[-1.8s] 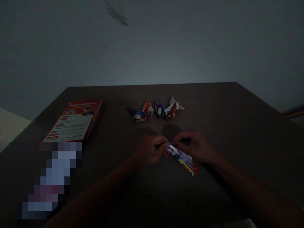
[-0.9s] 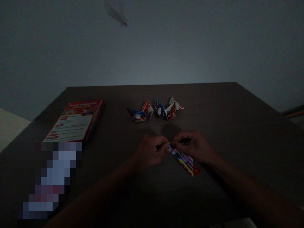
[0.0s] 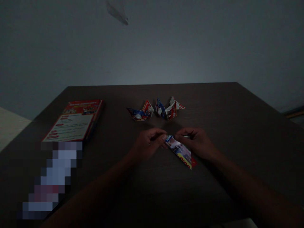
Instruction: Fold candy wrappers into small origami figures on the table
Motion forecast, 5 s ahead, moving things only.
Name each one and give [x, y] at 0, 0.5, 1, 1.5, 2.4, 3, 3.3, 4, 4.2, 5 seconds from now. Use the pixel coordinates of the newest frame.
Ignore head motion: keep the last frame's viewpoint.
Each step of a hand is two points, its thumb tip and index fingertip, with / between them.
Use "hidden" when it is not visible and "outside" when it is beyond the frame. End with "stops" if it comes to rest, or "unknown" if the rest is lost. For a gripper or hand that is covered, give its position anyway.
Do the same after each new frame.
colorful printed folded paper wrapper: [180, 151] [173, 145] [175, 136] [175, 130] [179, 127] [179, 126] [179, 127] [179, 125] [178, 124] [177, 124]
left hand: [167, 137]/[168, 136] [167, 138]/[168, 139] [168, 141]/[165, 137] [166, 139]/[166, 135] [169, 144]/[170, 141] [168, 142]/[165, 140] [169, 141]/[161, 140] [170, 141]/[164, 140] [171, 141]/[167, 138] [173, 140]/[171, 146]
right hand: [175, 138]/[174, 139] [175, 134]/[175, 136] [182, 127]/[181, 129] [173, 138]/[173, 138] [175, 135]/[176, 137] [175, 135]/[175, 137] [174, 136]/[175, 138] [171, 139]/[173, 146] [172, 140]/[176, 147] [171, 140]/[175, 149]

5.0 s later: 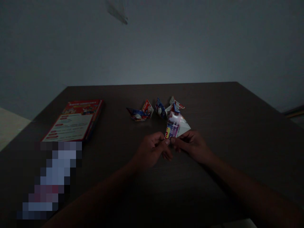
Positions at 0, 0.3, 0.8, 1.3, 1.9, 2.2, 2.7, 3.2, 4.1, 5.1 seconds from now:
colorful printed folded paper wrapper: [176, 125] [176, 125] [177, 124] [178, 124] [177, 126] [171, 132] [170, 133] [168, 136] [164, 143] [163, 146]
left hand: [172, 141]/[170, 146] [172, 140]/[171, 145] [171, 141]/[171, 148] [171, 141]/[171, 148] [171, 141]/[170, 145] [163, 132]/[163, 139] [163, 134]/[164, 139] [162, 135]/[164, 138] [167, 141]/[168, 137] [165, 144]/[165, 136]
right hand: [170, 141]/[174, 149] [170, 141]/[175, 147] [170, 140]/[175, 146] [171, 138]/[175, 145] [171, 141]/[176, 148] [169, 148]/[173, 153] [170, 151]/[172, 153] [178, 130]/[177, 133] [172, 135]/[170, 140] [170, 138]/[170, 149]

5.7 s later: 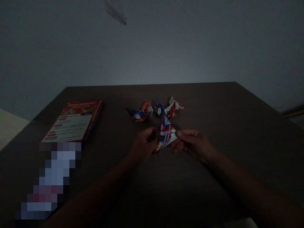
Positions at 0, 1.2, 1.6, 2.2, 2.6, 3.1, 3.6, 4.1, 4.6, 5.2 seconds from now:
colorful printed folded paper wrapper: [165, 135] [164, 146] [163, 146] [165, 137] [165, 136] [161, 142] [162, 144] [161, 134] [164, 141] [168, 139]
left hand: [165, 137]/[164, 134] [164, 149]/[165, 151] [164, 149]/[164, 149] [157, 139]/[158, 142] [159, 137]/[157, 141] [162, 140]/[159, 143] [163, 140]/[160, 145] [165, 149]/[154, 126] [163, 147]/[158, 131] [163, 141]/[164, 138]
right hand: [177, 133]/[173, 140] [174, 144]/[167, 140] [173, 145]/[167, 140] [180, 135]/[174, 132] [180, 135]/[175, 132] [175, 143]/[170, 140] [172, 145]/[170, 143] [173, 140]/[172, 136] [175, 147]/[171, 132] [177, 141]/[177, 140]

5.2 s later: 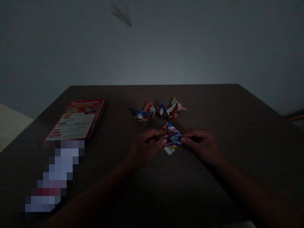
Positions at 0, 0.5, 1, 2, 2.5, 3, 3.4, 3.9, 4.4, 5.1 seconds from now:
colorful printed folded paper wrapper: [171, 139] [171, 139] [170, 144] [172, 149] [175, 153] [175, 148] [175, 148] [176, 151] [175, 148] [176, 149]
left hand: [166, 141]/[166, 138] [166, 142]/[166, 146] [169, 140]/[166, 129] [169, 142]/[169, 134] [168, 143]/[169, 142] [166, 141]/[167, 138] [167, 142]/[166, 135] [168, 146]/[169, 148] stops
right hand: [180, 141]/[180, 140] [181, 139]/[183, 141] [176, 144]/[177, 147] [176, 142]/[176, 139] [176, 143]/[176, 142] [178, 139]/[177, 138] stops

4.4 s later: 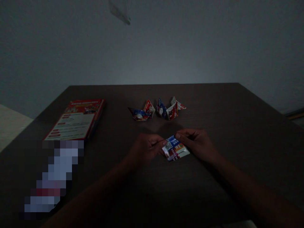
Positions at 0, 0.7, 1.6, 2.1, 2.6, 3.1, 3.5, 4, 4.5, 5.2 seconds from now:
colorful printed folded paper wrapper: [175, 148] [176, 149] [174, 146] [175, 146] [178, 146] [178, 143] [176, 140] [178, 148] [177, 150] [176, 148]
left hand: [167, 143]/[168, 148] [169, 143]/[168, 148] [168, 141]/[168, 147] [169, 140]/[168, 144] [165, 150]/[172, 145] [169, 145]/[174, 142] [167, 142]/[168, 141] [171, 146]/[170, 147] [170, 146]/[170, 147] [169, 144]/[169, 145]
right hand: [176, 136]/[174, 139] [177, 135]/[175, 138] [174, 142]/[173, 137] [174, 144]/[173, 138] [177, 143]/[173, 137] [177, 136]/[172, 131] [178, 142]/[175, 133] [176, 140]/[174, 141] [177, 137]/[172, 140] [181, 135]/[177, 139]

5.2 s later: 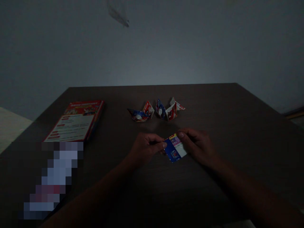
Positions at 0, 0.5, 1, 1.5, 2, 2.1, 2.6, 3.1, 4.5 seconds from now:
colorful printed folded paper wrapper: [174, 148] [177, 150] [173, 149] [175, 149] [174, 149] [172, 144] [168, 137] [169, 141] [174, 140]
left hand: [168, 145]/[168, 146] [169, 146]/[168, 147] [167, 145]/[166, 146] [168, 146]/[168, 147] [166, 145]/[166, 146] [164, 142]/[165, 144] [159, 136]/[159, 137] [163, 139]/[161, 140] [166, 140]/[164, 138]
right hand: [179, 136]/[175, 139] [180, 135]/[178, 143] [177, 137]/[173, 137] [178, 135]/[175, 140] [177, 136]/[171, 135] [177, 137]/[172, 131] [178, 141]/[171, 132] [173, 145]/[167, 139] [177, 143]/[170, 140]

